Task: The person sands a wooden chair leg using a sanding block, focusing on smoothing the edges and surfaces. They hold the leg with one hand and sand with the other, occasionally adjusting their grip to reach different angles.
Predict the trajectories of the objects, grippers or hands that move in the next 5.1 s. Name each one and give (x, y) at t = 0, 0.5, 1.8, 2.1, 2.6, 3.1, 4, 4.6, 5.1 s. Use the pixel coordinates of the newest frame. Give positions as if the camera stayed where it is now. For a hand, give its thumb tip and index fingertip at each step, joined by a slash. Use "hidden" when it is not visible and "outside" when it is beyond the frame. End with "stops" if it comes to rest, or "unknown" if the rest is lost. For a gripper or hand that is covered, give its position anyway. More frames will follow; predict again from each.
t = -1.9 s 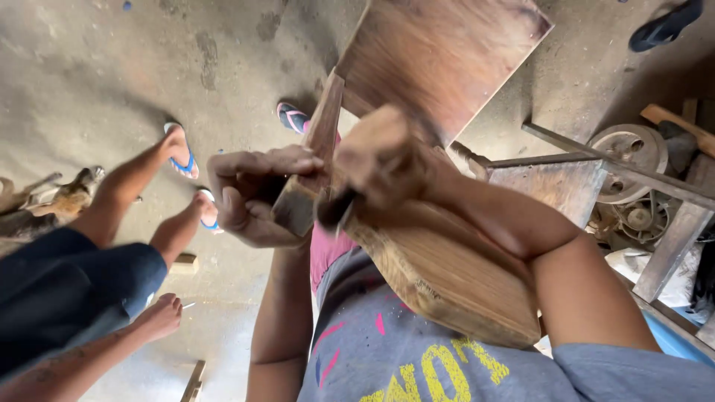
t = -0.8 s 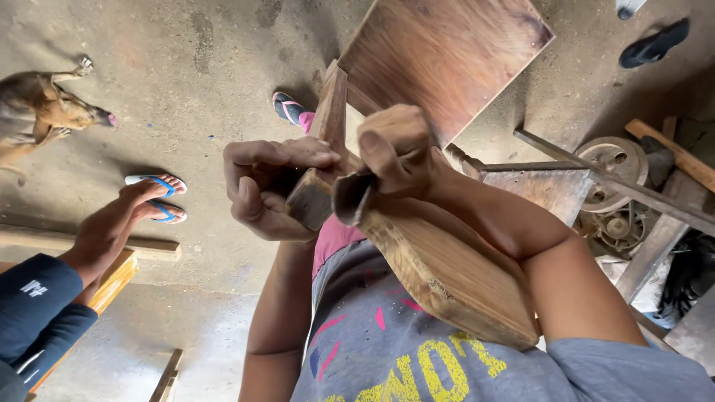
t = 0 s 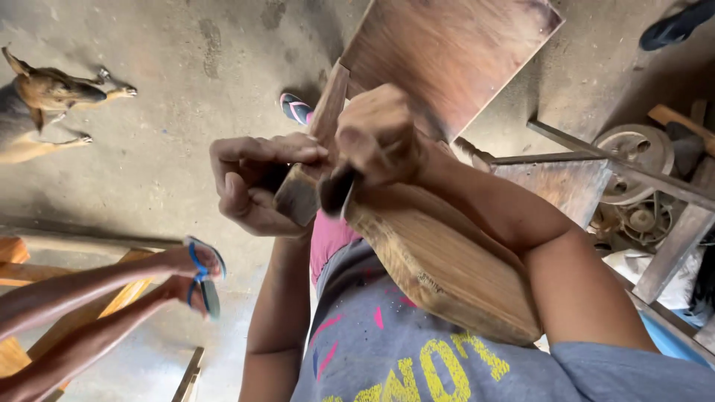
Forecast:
folded brown sandpaper: (336, 191) (334, 216) (355, 186) (345, 214) (352, 164) (319, 240) (376, 131) (360, 170) (357, 169)
wooden chair: (408, 168) (408, 169) (392, 172) (378, 167) (318, 164) (330, 157) (400, 150) (350, 144) (337, 146)
left hand: (225, 176)/(259, 157) (257, 150)/(294, 132) (265, 156)/(300, 142) (265, 152)/(301, 136) (257, 158)/(301, 141) (253, 160)/(301, 138) (263, 154)/(299, 136) (266, 156)/(305, 137) (264, 157)/(307, 137)
right hand: (340, 144)/(358, 167) (335, 152)/(362, 179) (380, 169)/(366, 148) (366, 198)/(339, 189) (362, 151)/(357, 140) (356, 222)/(345, 220) (392, 178)/(357, 112) (360, 195)/(380, 214) (360, 184)/(371, 203)

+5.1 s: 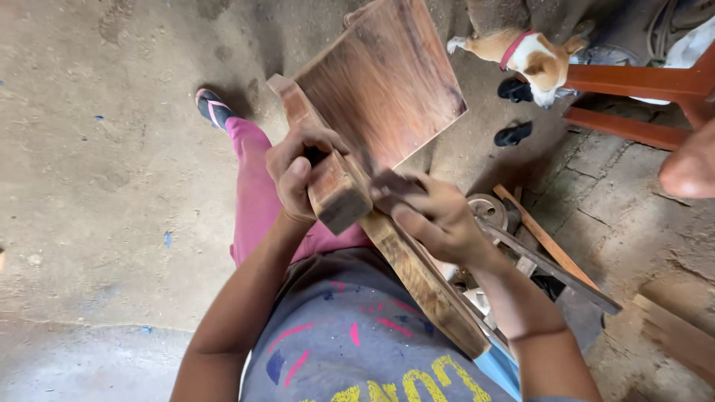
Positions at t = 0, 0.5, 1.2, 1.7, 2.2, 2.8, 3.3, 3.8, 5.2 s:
folded brown sandpaper: (392, 190) (393, 192) (403, 198) (393, 199) (415, 224) (395, 221) (405, 229) (361, 267) (426, 233)
wooden chair: (371, 165) (386, 171) (400, 177) (402, 190) (396, 187) (398, 182) (406, 187) (408, 187) (418, 201)
right hand: (398, 204)/(394, 223) (394, 213)/(385, 219) (408, 222)/(394, 221) (404, 229)/(385, 219) (421, 256)/(399, 246) (409, 257)/(385, 245) (417, 249)/(388, 243) (390, 276)/(383, 253) (437, 237)/(425, 252)

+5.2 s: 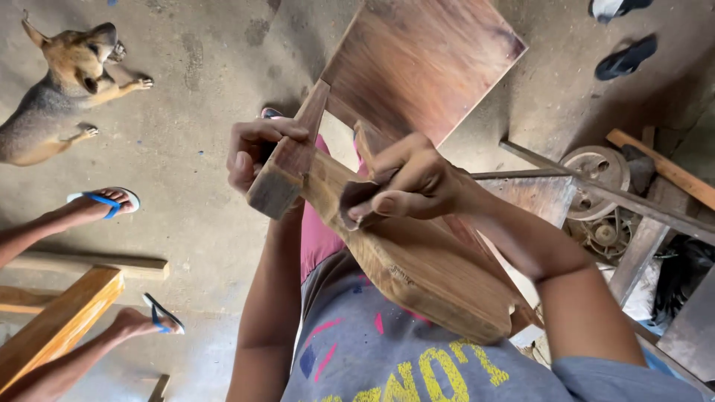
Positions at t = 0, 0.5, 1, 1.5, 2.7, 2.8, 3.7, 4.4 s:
folded brown sandpaper: (359, 203) (280, 187) (363, 216) (285, 213) (361, 220) (344, 211) (294, 187) (319, 212)
wooden chair: (397, 168) (399, 169) (395, 165) (353, 165) (331, 172) (331, 167) (379, 158) (405, 176)
right hand: (361, 206)/(373, 224) (324, 191)/(360, 211) (364, 218)/(394, 235) (287, 218)/(328, 233) (343, 244)/(399, 236) (335, 232)/(368, 229) (314, 189)/(348, 216) (329, 209)/(381, 224)

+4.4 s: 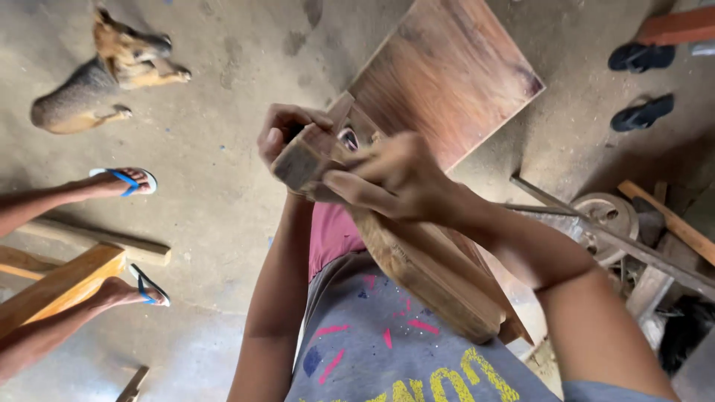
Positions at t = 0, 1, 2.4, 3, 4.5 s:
folded brown sandpaper: (331, 183) (380, 223) (385, 200) (312, 168) (337, 202)
wooden chair: (411, 173) (334, 189) (320, 172) (322, 168) (365, 153)
left hand: (271, 122)/(305, 116) (260, 146)/(314, 134) (255, 141)/(312, 131) (249, 142)/(311, 129) (257, 140)/(319, 130)
right hand: (340, 180)/(385, 203) (380, 231)/(400, 245) (379, 194)/(419, 223) (313, 174)/(340, 194) (336, 193)/(383, 219)

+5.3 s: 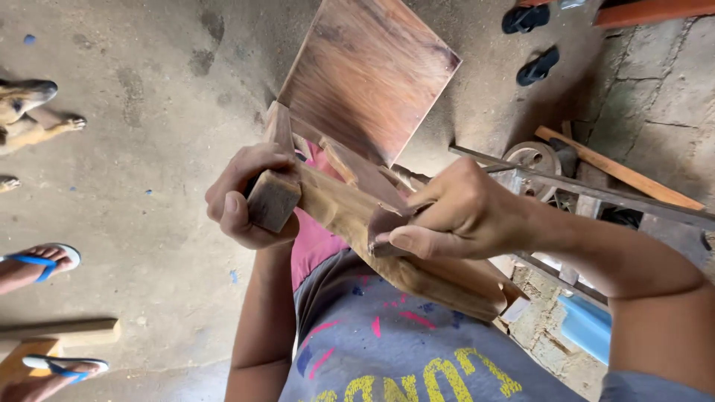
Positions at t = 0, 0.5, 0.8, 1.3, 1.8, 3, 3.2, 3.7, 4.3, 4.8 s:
folded brown sandpaper: (388, 232) (337, 196) (382, 215) (336, 182) (360, 204) (367, 214) (333, 191) (303, 182) (325, 226) (340, 225)
wooden chair: (363, 170) (388, 151) (395, 152) (402, 152) (402, 156) (390, 150) (382, 147) (386, 149) (394, 166) (393, 155)
left hand: (233, 190)/(292, 159) (242, 194)/(284, 156) (235, 200)/(287, 170) (236, 187)/(285, 173) (238, 188)/(289, 163) (236, 189)/(287, 162) (235, 188)/(288, 162) (235, 196)/(285, 165) (236, 198)/(288, 170) (237, 193)/(287, 171)
right hand: (382, 234)/(421, 250) (354, 202)/(389, 231) (387, 210)/(417, 239) (349, 181)/(378, 215) (373, 211)/(411, 229) (374, 212)/(395, 231) (354, 197)/(353, 212) (310, 177)/(362, 189) (343, 229)/(370, 237) (346, 235)/(389, 243)

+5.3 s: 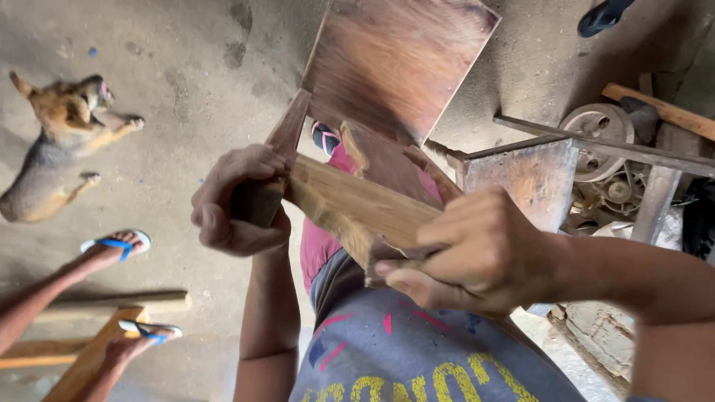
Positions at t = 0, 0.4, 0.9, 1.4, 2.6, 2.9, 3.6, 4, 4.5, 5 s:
folded brown sandpaper: (389, 261) (386, 259) (334, 250) (366, 257) (363, 170) (287, 225) (281, 214) (268, 227) (360, 220) (354, 222)
wooden chair: (382, 156) (385, 175) (402, 167) (408, 159) (411, 150) (408, 147) (388, 142) (378, 141) (367, 151) (307, 164)
right hand: (380, 282)/(440, 287) (392, 264)/(369, 267) (351, 255)/(380, 255) (363, 260)/(373, 276) (359, 184)/(396, 185) (301, 228)/(346, 222) (294, 209)/(336, 226) (275, 229)/(339, 228) (362, 218)/(363, 238) (359, 225)/(386, 250)

